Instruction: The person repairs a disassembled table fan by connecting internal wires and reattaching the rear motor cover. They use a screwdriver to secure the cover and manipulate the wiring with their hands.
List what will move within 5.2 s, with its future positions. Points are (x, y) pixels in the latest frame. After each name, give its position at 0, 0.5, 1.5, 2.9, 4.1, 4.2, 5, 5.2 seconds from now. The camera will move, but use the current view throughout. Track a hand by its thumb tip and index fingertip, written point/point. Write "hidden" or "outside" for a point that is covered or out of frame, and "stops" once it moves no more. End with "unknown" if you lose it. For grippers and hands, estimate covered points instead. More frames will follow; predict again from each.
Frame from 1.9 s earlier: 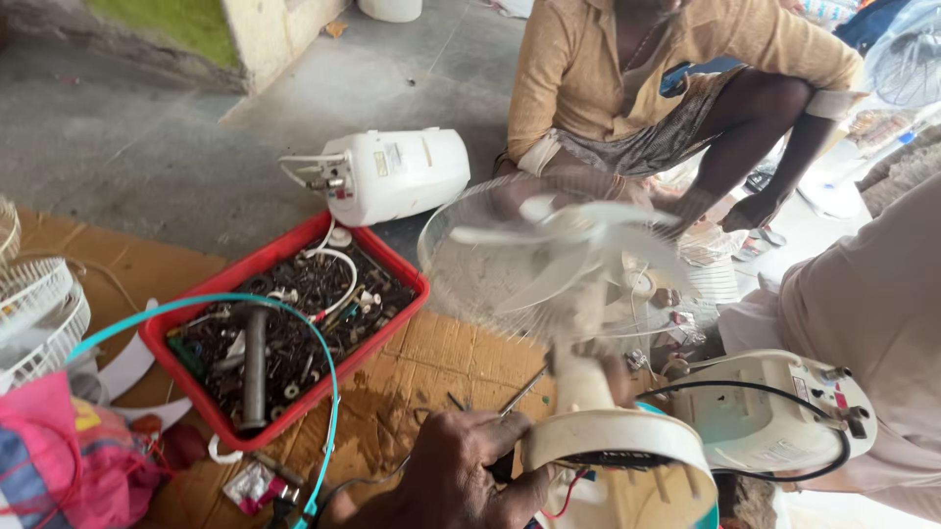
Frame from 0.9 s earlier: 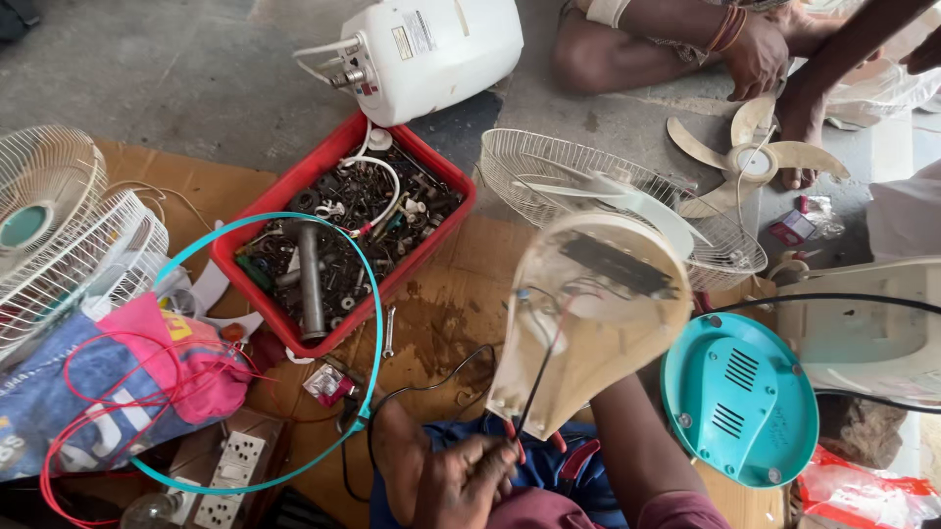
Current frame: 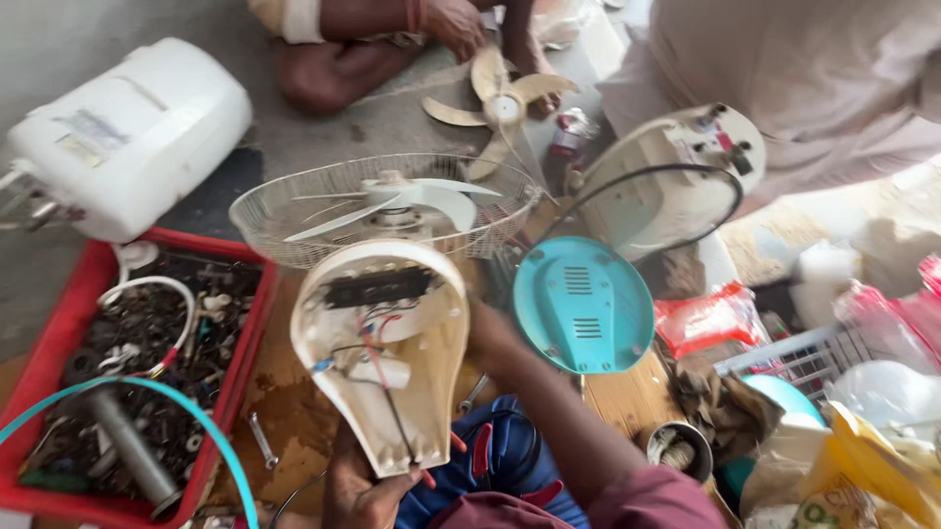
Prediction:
white table fan with wire guard: (385, 301) (406, 279) (454, 245) (406, 224) (398, 241) (390, 233) (377, 251) (373, 249)
teal round fan base cover: (584, 306) (590, 299) (662, 305) (530, 287) (521, 345) (515, 334) (538, 347) (541, 342)
small yellow-handled screwdriver: hidden hidden hidden (594, 344) (483, 394) (476, 384) (562, 362) (543, 358)
left hand: (418, 461)/(399, 390) (419, 441)/(400, 352) (469, 320)/(511, 304) (428, 313)/(484, 293) (455, 303)/(442, 279) (445, 304)/(427, 278) (483, 296)/(464, 259) (481, 297)/(458, 262)
right hand: (438, 273)/(422, 304) (556, 336)/(610, 322) (641, 409)/(718, 311) (531, 381)/(604, 275) (488, 380)/(466, 355) (473, 375)/(459, 356) (581, 394)/(576, 355) (567, 381)/(558, 361)

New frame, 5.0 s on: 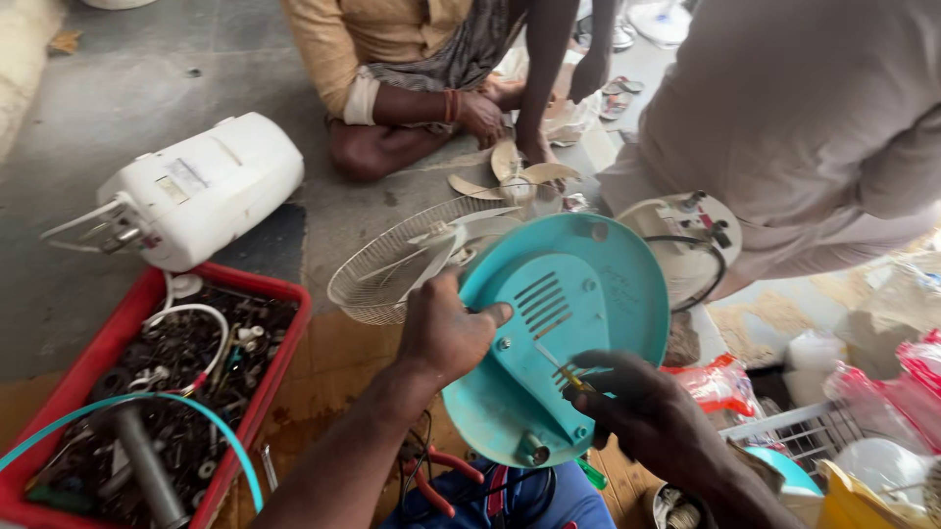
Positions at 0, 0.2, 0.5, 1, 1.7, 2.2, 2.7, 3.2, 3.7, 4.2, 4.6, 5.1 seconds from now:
small yellow-handled screwdriver: (570, 376) (554, 371) (554, 367) (549, 369) (539, 360) (531, 352) (513, 351) (521, 335) (503, 323) (520, 310) (580, 328) (564, 331)
right hand: (587, 403)/(582, 372) (576, 390)/(567, 376) (578, 379)/(566, 380) (575, 371)/(560, 384) (530, 366)/(552, 354) (507, 349)/(506, 340) (503, 359)/(507, 349) (506, 341)/(523, 350) (498, 344)/(505, 337) (501, 339)/(511, 350) (556, 339)/(553, 334) (521, 356)/(523, 348)

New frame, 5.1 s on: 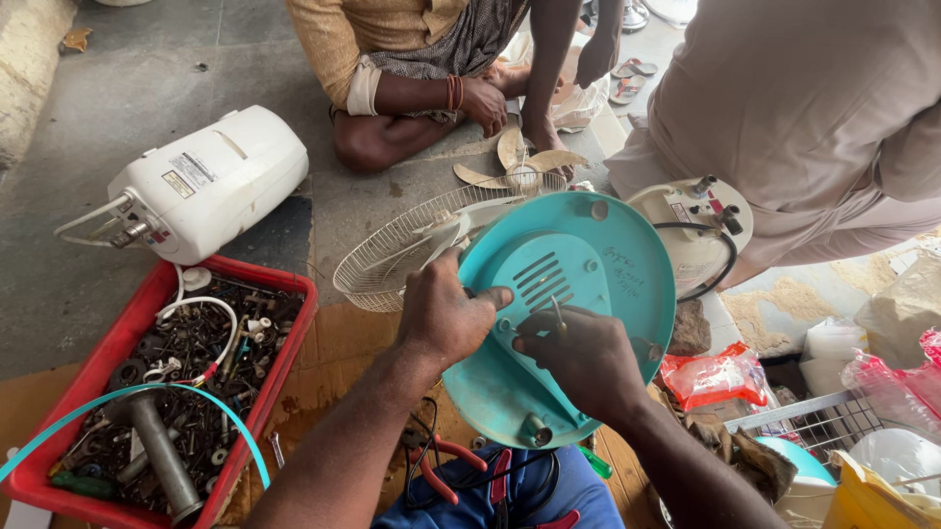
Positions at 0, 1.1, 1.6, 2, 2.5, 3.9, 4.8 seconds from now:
white table fan with wire guard: (426, 247) (456, 256) (452, 253) (448, 258) (441, 257) (435, 260) (419, 269)
teal round fan base cover: (559, 319) (604, 304) (594, 300) (590, 302) (597, 301) (586, 303) (581, 307)
small yellow-handled screwdriver: (562, 323) (576, 319) (570, 323) (575, 316) (633, 334) (591, 328) (582, 332)
left hand: (505, 294)/(481, 267) (563, 275)/(523, 266) (555, 278)/(518, 270) (551, 281)/(512, 260) (551, 284)/(514, 265) (542, 285)/(501, 268) (541, 288)/(500, 273)
right hand: (518, 349)/(520, 341) (569, 324)/(576, 320) (561, 325)/(562, 310) (554, 316)/(565, 306) (640, 353)/(640, 330) (573, 350)/(572, 321) (583, 348)/(587, 330)

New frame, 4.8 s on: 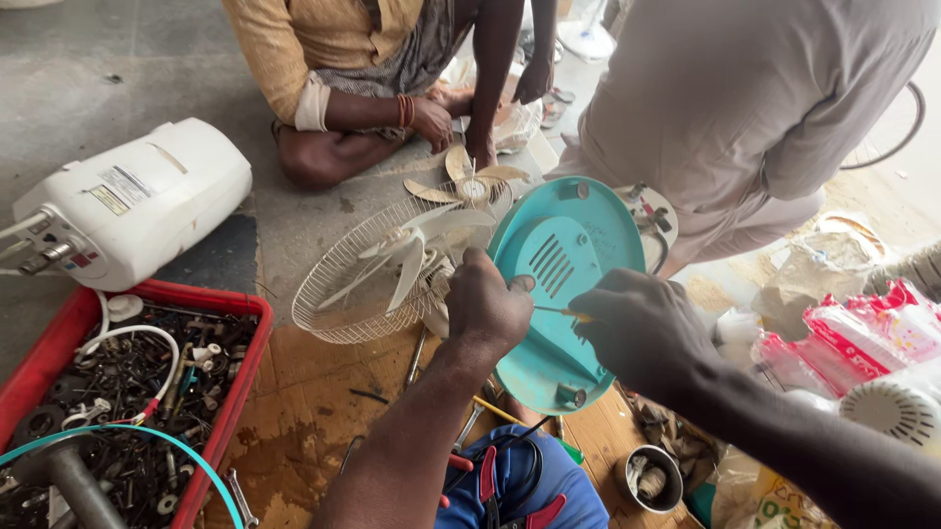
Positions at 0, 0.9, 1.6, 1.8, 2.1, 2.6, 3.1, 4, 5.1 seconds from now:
white table fan with wire guard: (412, 270) (411, 275) (415, 277) (413, 270) (415, 273) (413, 273) (414, 275) (422, 273) (500, 205)
left hand: (529, 280)/(488, 270) (532, 282)/(491, 268) (530, 281)/(490, 267) (533, 279)/(492, 268) (531, 275)/(488, 261) (529, 277)/(489, 266) (529, 279)/(487, 266) (517, 282)/(478, 269) (522, 287)/(498, 253)
right hand: (577, 326)/(577, 312) (581, 329)/(589, 323) (575, 318)/(588, 325) (580, 334)/(573, 319) (574, 304)/(588, 329) (573, 300)/(593, 331) (572, 319)/(588, 322) (575, 334)/(572, 326) (522, 380)/(521, 379)

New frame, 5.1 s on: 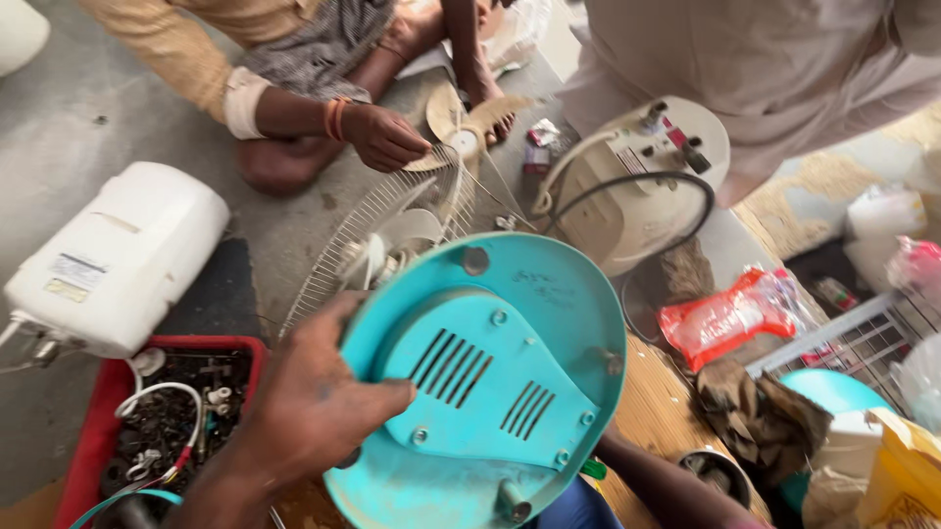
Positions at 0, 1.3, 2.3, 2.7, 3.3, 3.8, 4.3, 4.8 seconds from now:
white table fan with wire guard: (382, 257) (340, 287) (347, 269) (339, 326) (333, 317) (330, 312) (349, 280) (355, 284)
teal round fan base cover: (476, 385) (473, 379) (477, 355) (487, 364) (482, 350) (485, 348) (489, 347) (484, 357)
small yellow-handled screwdriver: hidden hidden (503, 292) (530, 274) (536, 268) hidden hidden hidden
left hand: (416, 382)/(403, 316) (459, 330)/(418, 292) (451, 310)/(422, 259) (439, 364)/(411, 330) (439, 349)/(407, 326) (435, 347)/(407, 320) (436, 348)/(418, 314) (431, 360)/(417, 317)
right hand: (532, 390)/(536, 383) (525, 326)/(509, 316) (502, 300)/(511, 295) (514, 281)/(533, 280) (513, 268)/(532, 266) (714, 328)/(710, 316) (514, 372)/(514, 358) (681, 395)/(669, 375)

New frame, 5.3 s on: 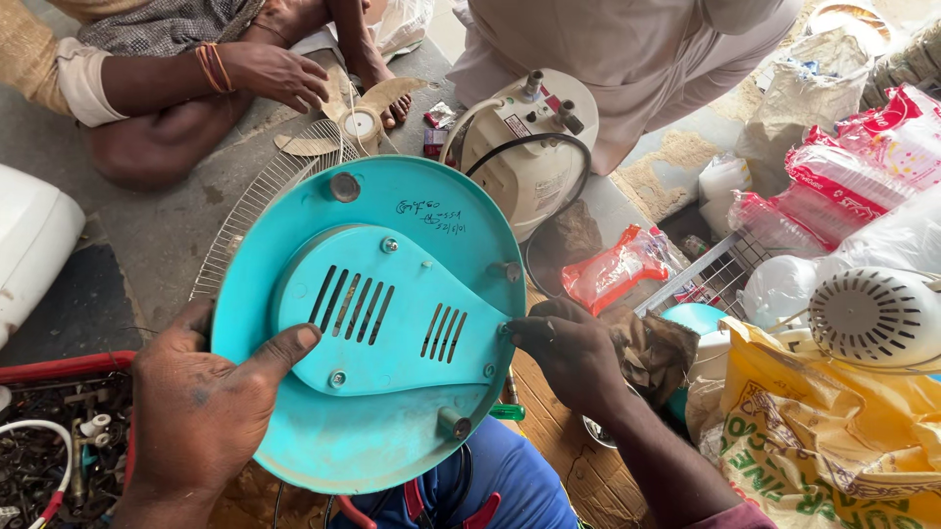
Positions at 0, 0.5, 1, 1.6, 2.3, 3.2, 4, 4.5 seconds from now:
white table fan with wire guard: (265, 198) (259, 210) (219, 263) (220, 265) (218, 244) (229, 220) (245, 196) (206, 232)
teal round fan base cover: (369, 323) (375, 327) (387, 308) (385, 303) (383, 287) (371, 288) (368, 292) (376, 288)
small yellow-handled screwdriver: hidden (547, 309) (537, 315) hidden hidden hidden (509, 351) (522, 354)
left hand: (305, 329)/(286, 307) (310, 330)/(289, 305) (326, 305)/(298, 275) (329, 307)/(304, 281) (331, 298)/(310, 269) (310, 306)/(294, 273) (302, 303)/(286, 286) (319, 290)/(298, 261)
right hand: (519, 340)/(514, 327) (514, 348)/(510, 335) (521, 316)/(516, 310) (525, 318)/(516, 316) (469, 350)/(465, 350) (564, 369)/(556, 361) (507, 364)/(496, 355) (504, 355)/(505, 345)

